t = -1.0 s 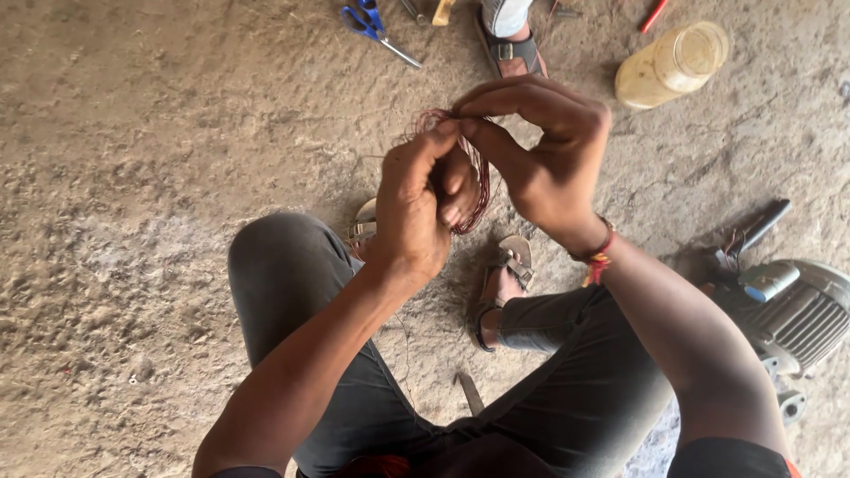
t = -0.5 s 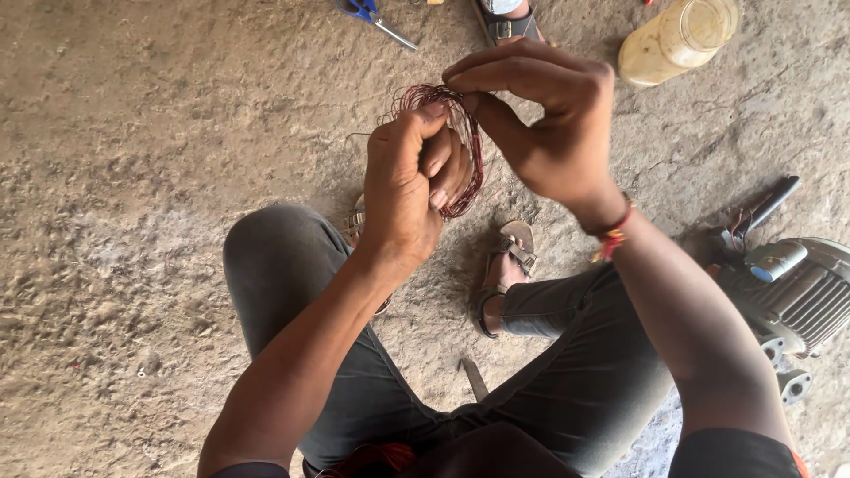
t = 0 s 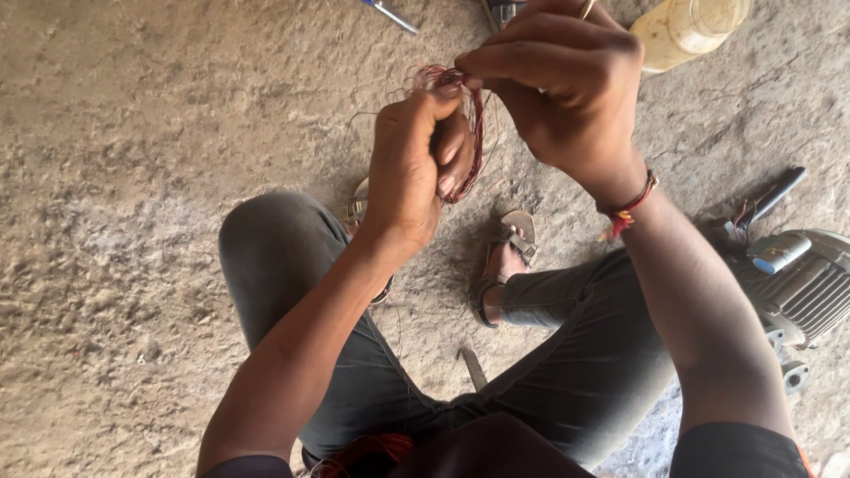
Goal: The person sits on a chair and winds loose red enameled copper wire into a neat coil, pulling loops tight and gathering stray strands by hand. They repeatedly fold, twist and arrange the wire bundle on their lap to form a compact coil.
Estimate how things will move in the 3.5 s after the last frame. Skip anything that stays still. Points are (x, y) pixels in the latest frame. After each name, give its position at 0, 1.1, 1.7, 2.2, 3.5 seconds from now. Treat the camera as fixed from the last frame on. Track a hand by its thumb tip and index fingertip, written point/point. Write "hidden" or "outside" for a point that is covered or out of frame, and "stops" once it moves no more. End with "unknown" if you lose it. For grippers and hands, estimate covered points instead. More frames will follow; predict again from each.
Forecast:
red copper wire coil: (457, 130) (434, 84) (454, 105) (442, 89) (525, 49)
left hand: (444, 92)/(436, 155) (442, 35)/(457, 88) (425, 62)/(412, 130) (425, 78)/(453, 74) outside
right hand: (483, 72)/(474, 64) (483, 99)/(488, 97) (498, 63)/(513, 59) (552, 32)/(549, 42) outside

